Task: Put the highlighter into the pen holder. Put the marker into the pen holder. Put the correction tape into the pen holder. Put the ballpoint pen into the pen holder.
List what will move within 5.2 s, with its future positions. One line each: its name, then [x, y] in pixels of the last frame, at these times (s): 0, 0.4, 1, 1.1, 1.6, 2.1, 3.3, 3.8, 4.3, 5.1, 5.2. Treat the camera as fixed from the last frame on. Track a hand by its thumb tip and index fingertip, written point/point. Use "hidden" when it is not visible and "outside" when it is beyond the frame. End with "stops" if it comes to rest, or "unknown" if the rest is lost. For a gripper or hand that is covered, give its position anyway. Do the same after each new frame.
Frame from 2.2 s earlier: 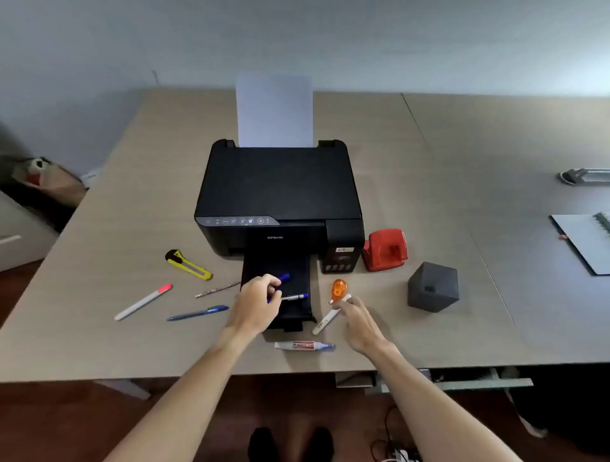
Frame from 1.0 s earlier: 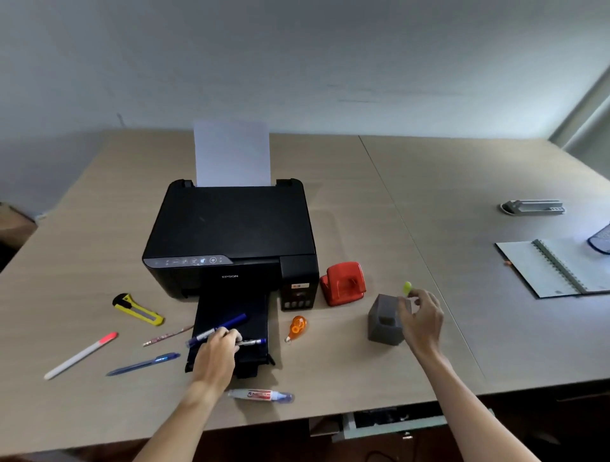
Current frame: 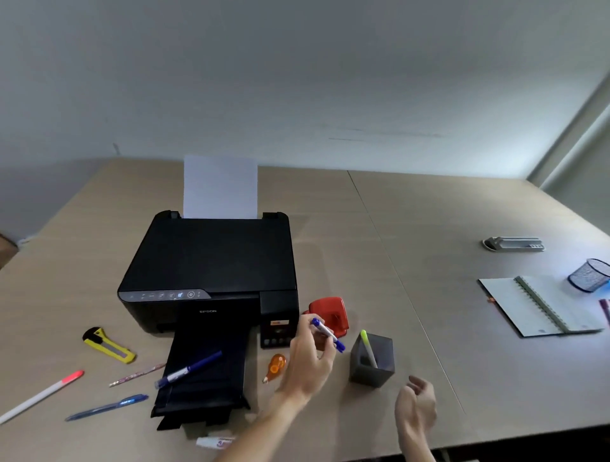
slim white marker with blue ends: [328, 334] [350, 345] [376, 358] [376, 358] [376, 358] [376, 358] hidden hidden hidden hidden hidden
thick blue marker: [189, 369] [189, 369] [189, 369] [189, 369] [199, 364] [292, 348] [367, 357] stops
white marker with red label: [219, 443] hidden hidden hidden [399, 342] [385, 354] [386, 363] stops
orange correction tape: [275, 366] [275, 366] [275, 366] [275, 366] [275, 366] hidden [280, 356] [314, 350] [395, 341] [373, 342] [370, 342]
blue ballpoint pen: [107, 408] [107, 408] [107, 408] [107, 408] [107, 408] [107, 408] [107, 408] [107, 407] [123, 393] [218, 380] [219, 382]

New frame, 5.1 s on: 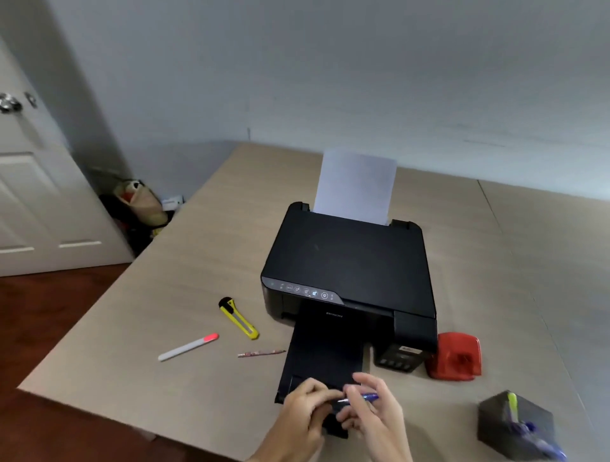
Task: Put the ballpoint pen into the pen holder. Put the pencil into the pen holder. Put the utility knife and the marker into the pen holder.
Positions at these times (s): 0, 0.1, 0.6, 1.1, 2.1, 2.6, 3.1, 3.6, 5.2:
orange correction tape: [544, 420] [542, 420] [527, 418] [527, 418] hidden hidden hidden hidden hidden
blue ballpoint pen: [351, 399] [353, 403] [584, 418] [531, 424] [531, 424] [531, 424] [531, 424] [531, 424] hidden
pink patterned pencil: [262, 353] [262, 353] [259, 351] [255, 351] [563, 403] [524, 419] [524, 419] [524, 419] hidden
white marker with pink cap: [189, 347] [189, 347] [189, 347] [189, 347] [215, 323] [226, 312] [221, 336] [333, 383] [519, 408]
yellow utility knife: [238, 318] [238, 318] [238, 318] [238, 318] [238, 318] [243, 317] [239, 330] [391, 392] [563, 437]
left hand: [326, 405]/[345, 395] [331, 407]/[343, 398] [249, 354]/[241, 353] [243, 367]/[247, 365] unknown
right hand: [341, 400]/[347, 390] [341, 397]/[357, 396] [599, 417]/[596, 415] [536, 402]/[558, 403] [586, 403]/[575, 398] [557, 428]/[569, 430] [423, 406]/[435, 393] [406, 418]/[402, 414] outside/[581, 446]

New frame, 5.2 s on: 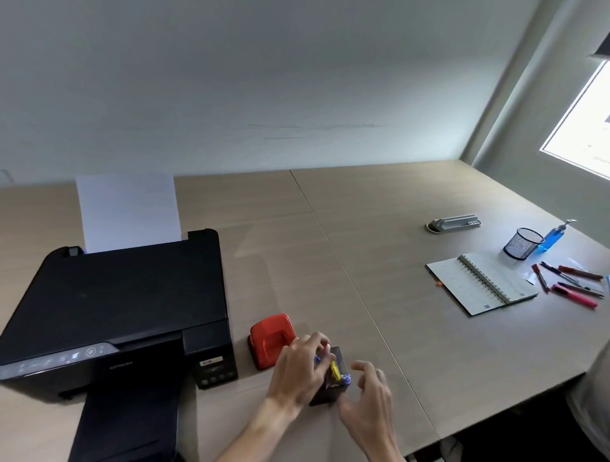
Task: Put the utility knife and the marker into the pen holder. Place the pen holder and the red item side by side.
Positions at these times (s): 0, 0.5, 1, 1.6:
white marker with pink cap: [320, 359] [318, 368] [326, 337] [326, 337]
dark gray square pen holder: [330, 380] [326, 379] [333, 348] [315, 311]
left hand: [333, 352]/[326, 349] [308, 352]/[311, 339] [258, 334]/[268, 306] [253, 343]/[261, 314]
right hand: [341, 400]/[348, 369] [295, 398]/[324, 361] [308, 361]/[331, 339] [298, 325]/[327, 309]

